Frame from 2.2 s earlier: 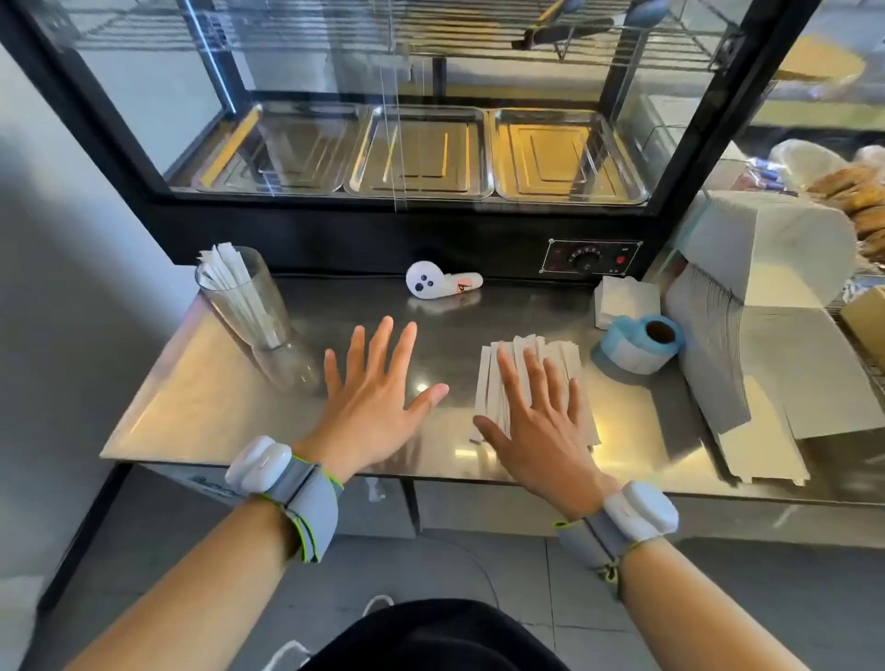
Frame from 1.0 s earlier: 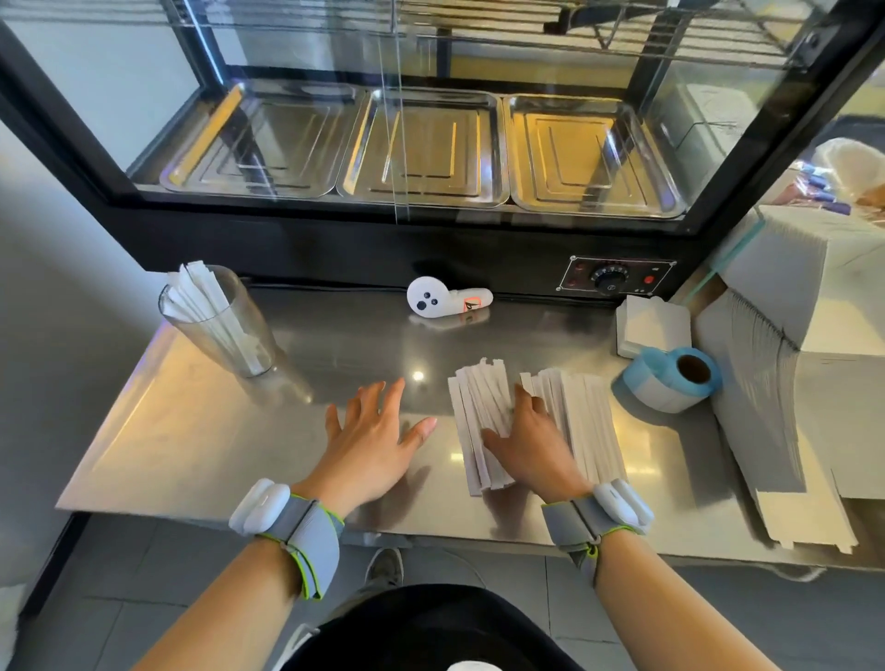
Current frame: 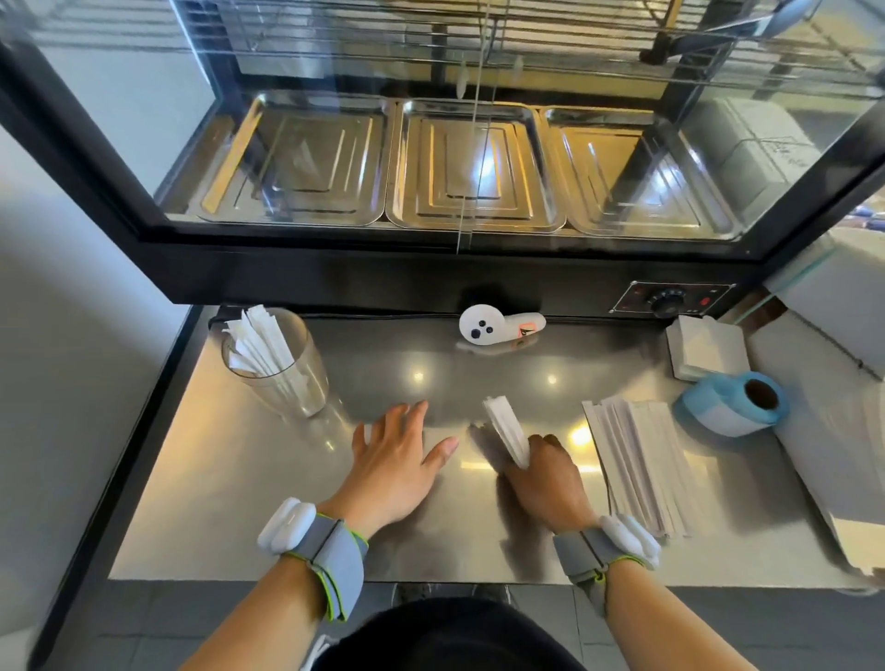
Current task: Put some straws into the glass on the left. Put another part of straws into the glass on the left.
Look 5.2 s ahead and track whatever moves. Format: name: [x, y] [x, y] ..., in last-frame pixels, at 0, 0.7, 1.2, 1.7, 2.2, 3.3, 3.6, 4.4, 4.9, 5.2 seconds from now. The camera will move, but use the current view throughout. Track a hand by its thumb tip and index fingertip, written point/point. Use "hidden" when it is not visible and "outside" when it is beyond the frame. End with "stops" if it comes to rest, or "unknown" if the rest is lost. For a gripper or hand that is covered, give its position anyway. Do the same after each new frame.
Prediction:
bunch of white paper-wrapped straws: [517, 445] [508, 446] [432, 409] [319, 279] [279, 351] hidden hidden hidden hidden hidden
bunch of white paper-wrapped straws: [622, 468] [622, 468] [622, 468] [622, 468] [622, 468] [622, 468] [622, 468] [622, 468] [584, 450] [567, 451]
left hand: [448, 436]/[422, 396] [360, 399]/[362, 389] [259, 347]/[212, 318] [229, 330]/[242, 336] [215, 344]/[233, 338] [405, 426]/[409, 397] [447, 423]/[451, 395] [461, 422]/[468, 398] [450, 429]/[458, 404] [438, 431]/[445, 406]
right hand: [511, 458]/[521, 456] [481, 435]/[501, 432] [407, 404]/[416, 429] [292, 263]/[289, 292] [263, 342]/[293, 312] [503, 422]/[510, 395] [560, 441]/[574, 402] [600, 457]/[633, 419] [556, 461]/[614, 430] [536, 462]/[601, 421]

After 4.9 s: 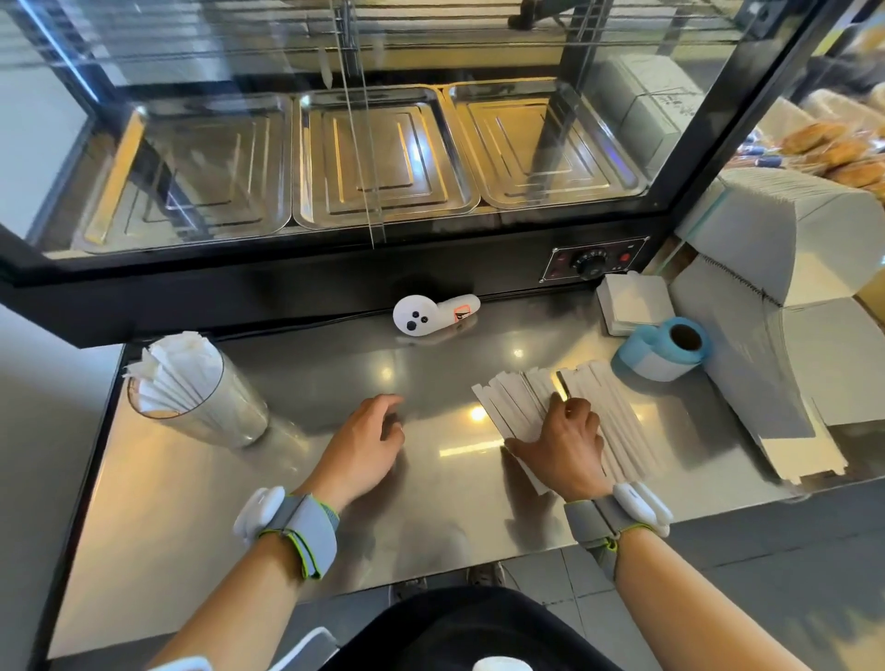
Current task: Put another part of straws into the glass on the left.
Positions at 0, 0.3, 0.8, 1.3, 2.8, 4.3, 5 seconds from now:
bunch of white paper-wrapped straws: [526, 422] [511, 426] [505, 425] [509, 415] [479, 396] [186, 318] [171, 363]
left hand: [394, 427]/[400, 400] [382, 432]/[387, 405] [377, 432]/[381, 408] [375, 426]/[380, 404] [335, 447]/[338, 427] [158, 438]/[140, 403] [195, 451]/[179, 428]
right hand: [504, 437]/[556, 396] [485, 441]/[543, 389] [508, 426]/[510, 408] [519, 425]/[520, 404] [457, 388]/[467, 391] [145, 318]/[192, 339] [149, 389]/[170, 322]

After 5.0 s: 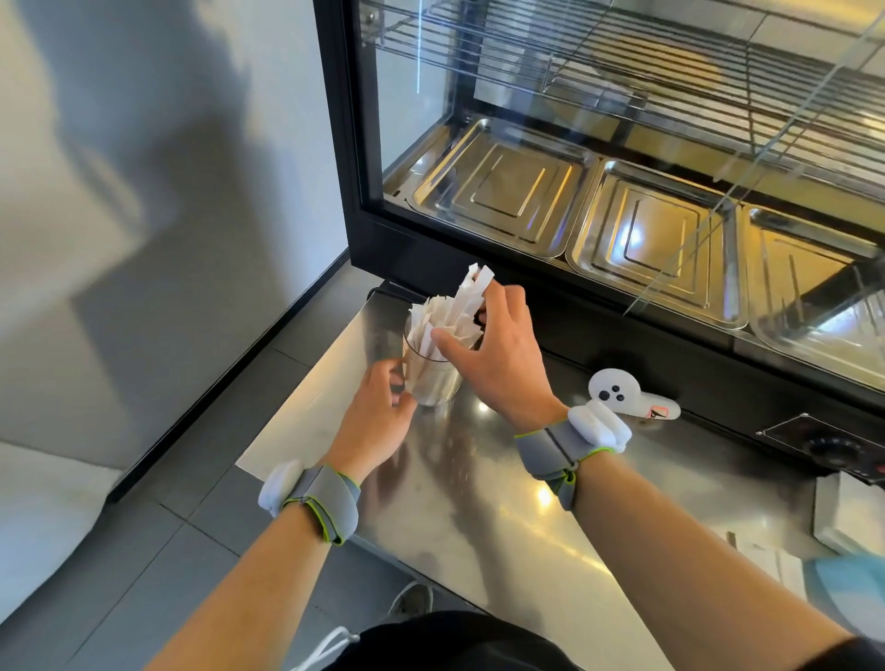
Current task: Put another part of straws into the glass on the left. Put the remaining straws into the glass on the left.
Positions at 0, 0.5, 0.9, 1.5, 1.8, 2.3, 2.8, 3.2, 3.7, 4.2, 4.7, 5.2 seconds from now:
bunch of white paper-wrapped straws: [795, 622] [795, 622] [795, 622] [795, 622] [795, 622] [795, 622] [795, 622] [804, 630] [746, 573] [742, 564] [665, 484] [616, 406]
left hand: [414, 390]/[409, 365] [406, 407]/[406, 381] [409, 413]/[413, 391] [450, 442]/[461, 438] [488, 451]/[497, 442] [562, 479]/[565, 465] [631, 514]/[622, 492] [654, 534]/[641, 511] [628, 534]/[620, 508] [604, 508]/[601, 484] [554, 475]/[547, 449] [456, 428]/[453, 419]
right hand: [435, 331]/[470, 291] [430, 333]/[436, 293] [413, 361]/[429, 296] [463, 381]/[479, 319] [563, 450]/[594, 406] [672, 540]/[713, 503] [739, 602]/[798, 577] [734, 608]/[822, 607] [738, 595]/[743, 576] [708, 617]/[712, 620] [638, 485]/[650, 488] [577, 382]/[591, 414]

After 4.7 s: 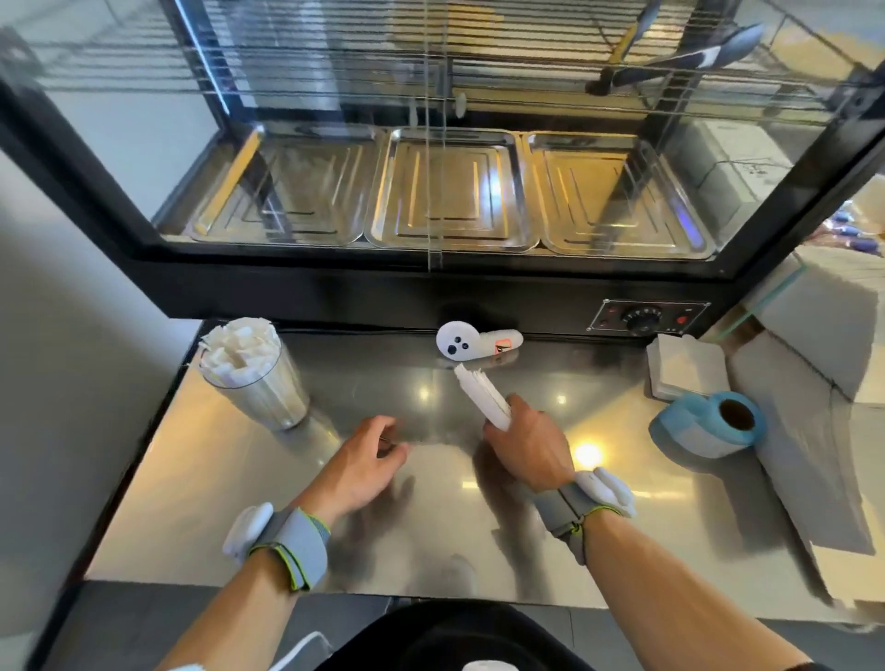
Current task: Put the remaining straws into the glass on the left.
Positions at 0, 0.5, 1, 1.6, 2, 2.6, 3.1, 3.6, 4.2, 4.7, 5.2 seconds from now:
bunch of white paper-wrapped straws: [495, 410] [390, 365] [355, 342] [303, 314] [274, 315] [260, 362] hidden hidden hidden hidden hidden
left hand: [406, 444]/[399, 422] [293, 443]/[291, 435] [266, 356]/[197, 309] [270, 343]/[271, 342] [258, 339]/[272, 340] [223, 316]/[261, 316] [285, 323]/[308, 330] [293, 341]/[300, 330] [334, 349]/[337, 334] [397, 395]/[411, 396] [356, 416]/[360, 413]
right hand: [486, 418]/[501, 415] [374, 354]/[395, 379] [336, 333]/[334, 337] [295, 313]/[287, 323] [269, 311]/[261, 319] [254, 388]/[285, 332] [354, 406]/[348, 358] [404, 396]/[393, 368] [439, 389]/[433, 381] [479, 381]/[472, 385] [504, 386]/[495, 386]

